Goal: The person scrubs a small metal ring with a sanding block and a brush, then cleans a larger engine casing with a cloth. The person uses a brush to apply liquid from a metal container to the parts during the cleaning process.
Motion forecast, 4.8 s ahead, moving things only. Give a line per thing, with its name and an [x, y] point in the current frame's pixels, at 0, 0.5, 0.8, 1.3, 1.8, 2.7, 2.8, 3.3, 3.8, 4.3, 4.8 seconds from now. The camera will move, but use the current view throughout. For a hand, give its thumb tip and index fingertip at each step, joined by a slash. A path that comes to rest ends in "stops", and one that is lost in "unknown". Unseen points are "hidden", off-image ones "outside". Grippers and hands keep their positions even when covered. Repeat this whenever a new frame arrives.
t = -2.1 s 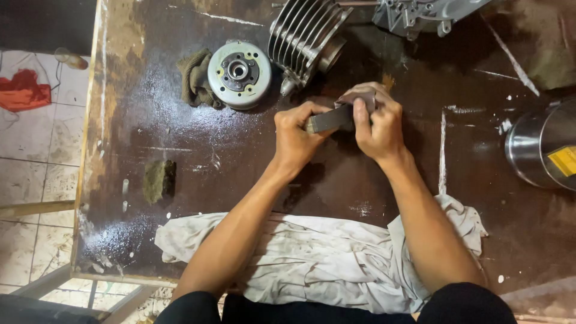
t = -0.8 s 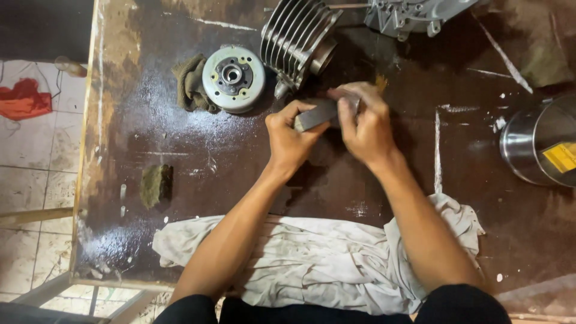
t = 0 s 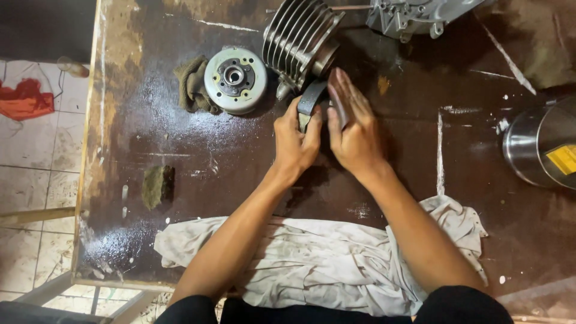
curved metal brake shoe: [312, 97] [316, 97] [312, 97] [314, 96] [314, 96] [315, 96] [315, 96] [317, 96] [317, 95] [315, 97] [310, 122]
reddish-brown sanding block: [338, 101] [338, 103] [333, 108] [335, 104] [332, 103] [338, 109] [337, 108] [344, 104] [342, 101] [337, 103] [315, 121]
right hand: [332, 106]/[334, 81] [336, 107]/[339, 79] [336, 119]/[333, 83] [336, 118]/[346, 83] [331, 111]/[336, 81] [341, 123]/[349, 93] [343, 121]/[348, 89] [344, 113]/[344, 84] [343, 124]/[346, 90] [341, 112]/[334, 86] [327, 129]/[308, 102]

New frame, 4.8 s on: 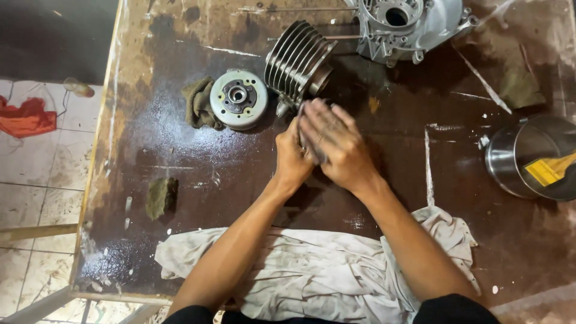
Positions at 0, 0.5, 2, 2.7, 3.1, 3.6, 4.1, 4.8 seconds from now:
curved metal brake shoe: [305, 137] [316, 140] [321, 126] [319, 116] [312, 115] [309, 118] [313, 114] [310, 113]
reddish-brown sanding block: [310, 135] [334, 142] [354, 115] [354, 113] [326, 113] [318, 115] [330, 112] [328, 112]
left hand: [312, 134]/[310, 111] [327, 142]/[322, 129] [325, 135]/[315, 126] [322, 132]/[314, 123] [311, 128]/[309, 121] [314, 128]/[307, 118] [314, 132]/[304, 120] [313, 130]/[303, 121]
right hand: [321, 143]/[304, 117] [330, 134]/[322, 124] [349, 116]/[344, 108] [352, 119]/[359, 101] [322, 127]/[330, 101] [325, 131]/[323, 107] [333, 130]/[336, 99] [332, 131]/[334, 97]

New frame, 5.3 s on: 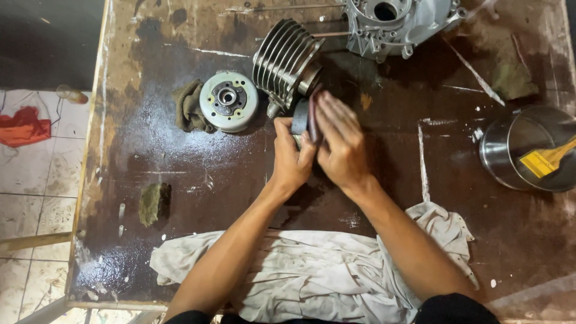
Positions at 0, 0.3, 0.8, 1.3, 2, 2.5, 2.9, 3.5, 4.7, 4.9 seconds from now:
curved metal brake shoe: [301, 115] [309, 138] [316, 125] [311, 122] [312, 116] [323, 127] [322, 132] [316, 132] [306, 127] [303, 129]
reddish-brown sanding block: [313, 115] [315, 130] [331, 111] [320, 113] [325, 121] [380, 88] hidden hidden [325, 128] [319, 136]
left hand: [309, 132]/[297, 124] [316, 139]/[307, 128] [314, 137]/[312, 129] [310, 127]/[312, 117] [302, 122]/[298, 105] [309, 119]/[300, 108] [310, 127]/[301, 115] [304, 127]/[297, 119] [314, 123]/[316, 119] [302, 119]/[311, 122]
right hand: [309, 127]/[317, 105] [326, 132]/[319, 110] [334, 124]/[322, 107] [322, 128]/[321, 108] [323, 125]/[322, 119] [380, 97]/[379, 88] unknown

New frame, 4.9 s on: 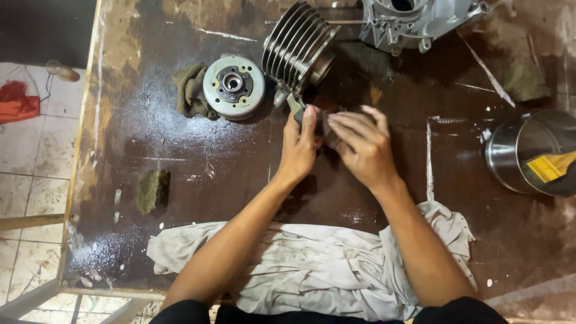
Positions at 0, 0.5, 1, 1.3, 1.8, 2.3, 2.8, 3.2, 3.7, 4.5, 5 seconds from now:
curved metal brake shoe: [311, 120] [322, 117] [319, 116] [327, 121] [319, 120] [319, 123] [317, 117] [310, 120] [319, 120] [311, 122] [318, 118]
reddish-brown sanding block: [328, 129] [343, 119] [337, 124] [347, 119] [326, 128] [337, 122] [335, 117] [319, 129] [330, 117] [313, 131] [348, 119]
left hand: [311, 109]/[319, 113] [328, 117]/[325, 110] [315, 110]/[323, 109] [321, 114]/[323, 109] [300, 107]/[316, 109] [300, 110]/[313, 111] [296, 106]/[310, 108] [293, 106]/[309, 107] [306, 109]/[317, 110] [297, 106]/[310, 106] [292, 103]/[307, 102]
right hand: [338, 134]/[334, 118] [349, 133]/[345, 111] [342, 136]/[341, 117] [349, 128]/[349, 116] [334, 141]/[330, 121] [340, 132]/[337, 127] [343, 135]/[338, 117] [333, 144]/[328, 126] [331, 130]/[334, 116] [322, 139]/[318, 120] [348, 130]/[350, 117]

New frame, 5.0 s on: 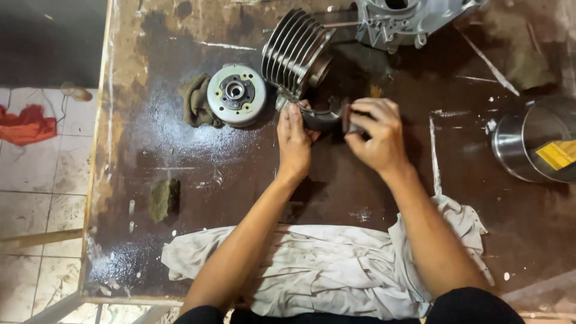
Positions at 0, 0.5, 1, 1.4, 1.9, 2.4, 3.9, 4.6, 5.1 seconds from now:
reddish-brown sanding block: [348, 119] [343, 114] [331, 126] [340, 112] [328, 122] [324, 133] [326, 128] [332, 131] [346, 121]
left hand: [293, 106]/[308, 105] [292, 103]/[307, 107] [291, 102]/[306, 108] [292, 101]/[306, 108] [291, 104]/[306, 110] [295, 104]/[310, 111] [306, 108]/[317, 112] [299, 107]/[312, 112] [291, 104]/[308, 108]
right hand: [349, 129]/[350, 116] [348, 131]/[346, 114] [341, 141]/[337, 120] [342, 136]/[339, 117] [338, 138]/[337, 119] [330, 147]/[333, 131] [326, 143]/[332, 126] [334, 146]/[340, 131] [344, 137]/[348, 117]

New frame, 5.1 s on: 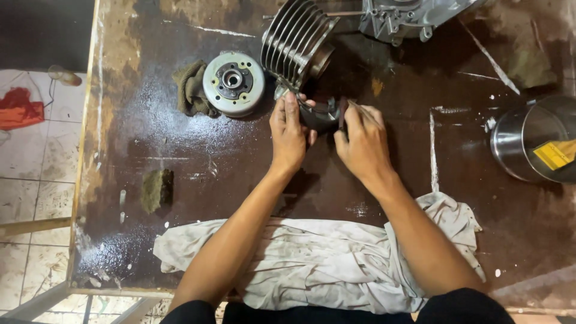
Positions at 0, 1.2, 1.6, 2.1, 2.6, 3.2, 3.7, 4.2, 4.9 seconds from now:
curved metal brake shoe: [317, 117] [331, 114] [330, 113] [338, 98] [338, 106] [348, 105] [336, 103] [324, 102] [339, 109]
reddish-brown sanding block: [343, 114] [353, 103] [342, 118] [354, 107] [357, 105] hidden hidden [342, 107] [352, 94]
left hand: [287, 96]/[304, 100] [310, 103]/[318, 90] [320, 107]/[316, 85] [334, 118]/[323, 103] [334, 122]/[323, 90] [340, 135]/[328, 99] [336, 126]/[326, 96] [335, 122]/[324, 88] [334, 128]/[337, 101]
right hand: [341, 132]/[345, 110] [358, 121]/[353, 99] [353, 134]/[345, 110] [361, 121]/[356, 102] [358, 115]/[358, 99] [561, 123]/[575, 112] outside [344, 106]/[349, 98] [362, 104]/[351, 92]

